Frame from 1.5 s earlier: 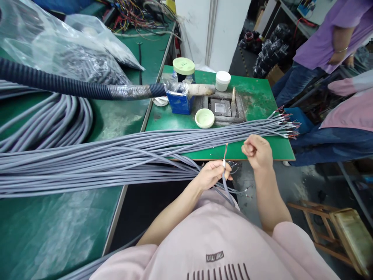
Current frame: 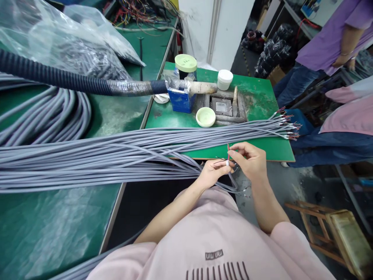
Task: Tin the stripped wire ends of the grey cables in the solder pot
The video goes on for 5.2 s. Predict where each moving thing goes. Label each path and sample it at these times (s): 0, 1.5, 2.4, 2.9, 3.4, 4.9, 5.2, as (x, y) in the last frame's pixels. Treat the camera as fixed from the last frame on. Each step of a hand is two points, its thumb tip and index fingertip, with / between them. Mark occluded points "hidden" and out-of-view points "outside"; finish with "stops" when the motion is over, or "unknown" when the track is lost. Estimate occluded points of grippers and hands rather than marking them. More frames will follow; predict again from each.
grey cable with stripped wire ends: (231, 178) (271, 134) (251, 121) (265, 111) (255, 114) (244, 177) (239, 174)
left hand: (232, 169)/(234, 166) (224, 159)/(228, 154) (211, 150)/(213, 148) (210, 150)/(212, 148) (211, 150)/(213, 147) (229, 157)/(233, 159) (234, 166)/(238, 165)
right hand: (229, 151)/(230, 151) (245, 112)/(236, 110) (214, 99)/(212, 103) (238, 84)/(233, 89) (241, 83)/(237, 89) (247, 174)/(239, 165) (241, 179)/(237, 178)

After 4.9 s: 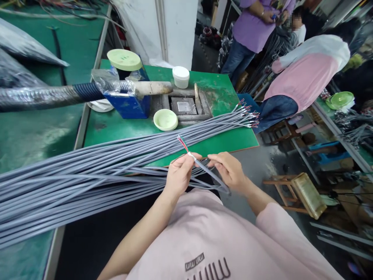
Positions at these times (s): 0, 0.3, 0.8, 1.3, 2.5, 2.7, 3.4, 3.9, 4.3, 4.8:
grey cable with stripped wire ends: (211, 173) (208, 172) (211, 186) (213, 198) (211, 194) (211, 194) (210, 195) (213, 186) hidden hidden
grey cable with stripped wire ends: hidden hidden hidden hidden hidden hidden hidden hidden (176, 147) (187, 147)
left hand: (193, 157)/(200, 158) (201, 165)/(206, 162) (207, 164)/(207, 166) (206, 164)/(204, 170) (203, 163)/(201, 172) (203, 162)/(201, 173) (202, 162)/(200, 173) (179, 150)/(180, 146) (173, 149)/(171, 149) (175, 157)/(171, 154)
right hand: (214, 169)/(204, 163) (209, 176)/(207, 175) (208, 168)/(209, 177) (209, 167)/(207, 176) (205, 170)/(207, 179) (204, 170)/(205, 178) (203, 171)/(204, 179) (237, 176)/(244, 182) (184, 187)/(178, 187) (220, 130)/(215, 131)

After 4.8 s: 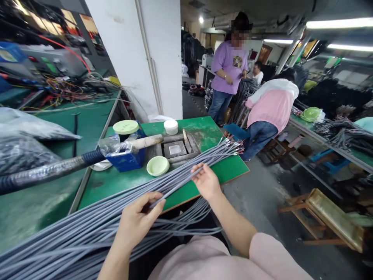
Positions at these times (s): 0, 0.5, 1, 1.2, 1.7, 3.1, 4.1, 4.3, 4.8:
grey cable with stripped wire ends: (175, 187) (212, 188) (197, 204) (194, 203) (195, 199) (204, 215) (193, 180) (196, 178) (197, 185)
left hand: (164, 201)/(161, 198) (182, 202)/(185, 191) (196, 196)/(194, 202) (188, 192)/(189, 196) (184, 190)/(185, 192) (192, 200)/(194, 199) (162, 195)/(164, 196) (164, 195)/(166, 196) (164, 197)/(164, 199)
right hand: (204, 165)/(199, 167) (210, 196)/(204, 197) (198, 202)/(200, 210) (197, 200)/(195, 207) (196, 197)/(195, 204) (194, 197)/(189, 200) (160, 160)/(169, 163) (158, 160)/(164, 163) (158, 163)/(160, 163)

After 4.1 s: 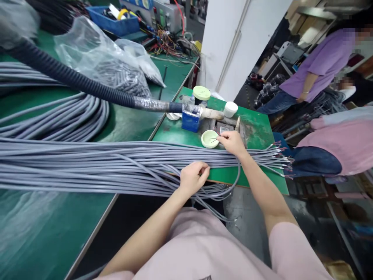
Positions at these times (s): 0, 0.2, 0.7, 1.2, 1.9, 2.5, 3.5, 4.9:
grey cable with stripped wire ends: (238, 173) (238, 171) (235, 177) (245, 166) (242, 162) (242, 162) (240, 203) (227, 201)
left hand: (208, 168)/(208, 170) (209, 169)/(209, 170) (208, 171)/(207, 171) (209, 171)/(208, 172) (208, 171)/(209, 171) (208, 171)/(209, 171) (230, 177)/(229, 177) (229, 190)/(232, 192)
right hand: (218, 137)/(225, 144) (214, 136)/(216, 141) (212, 138)/(212, 139) (237, 130)/(237, 133) (232, 131)/(231, 132) (232, 130)/(232, 132) (234, 182)/(230, 181) (233, 166)/(232, 170)

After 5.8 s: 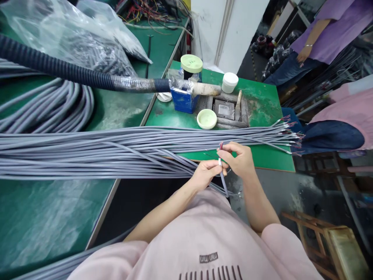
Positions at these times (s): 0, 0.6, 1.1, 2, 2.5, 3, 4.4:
grey cable with stripped wire ends: (223, 180) (216, 179) (225, 177) (226, 175) (228, 174) (229, 174) (226, 176)
left hand: (222, 168)/(226, 168) (213, 162)/(218, 164) (224, 165)/(226, 163) (227, 166)/(227, 165) (230, 167)/(229, 166) (231, 168)/(231, 167) (225, 165)/(227, 162)
right hand: (221, 150)/(221, 155) (227, 154)/(223, 156) (222, 153)/(225, 155) (230, 152)/(227, 152) (235, 151)/(231, 149) (231, 150)/(230, 150) (221, 149)/(223, 151)

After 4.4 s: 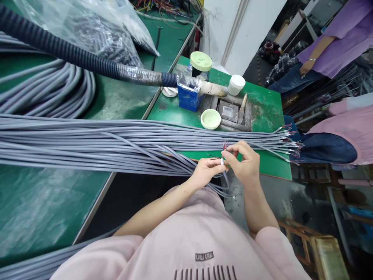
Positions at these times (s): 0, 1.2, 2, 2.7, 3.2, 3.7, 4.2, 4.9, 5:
grey cable with stripped wire ends: (226, 179) (258, 138) (248, 132) (246, 122) (262, 131) (237, 177) (231, 177) stops
left hand: (227, 168)/(228, 165) (224, 174)/(232, 168) (221, 169)/(228, 160) (218, 152)/(221, 140) (219, 152)/(223, 145) (229, 158)/(229, 164) (231, 166)/(226, 176) (224, 161)/(228, 169) (224, 162)/(227, 166)
right hand: (224, 151)/(226, 154) (238, 104)/(232, 105) (226, 100)/(223, 103) (248, 92)/(245, 95) (256, 96)/(250, 96) (240, 172)/(238, 158) (226, 178)/(224, 182) (225, 180)/(219, 178) (225, 180)/(219, 178)

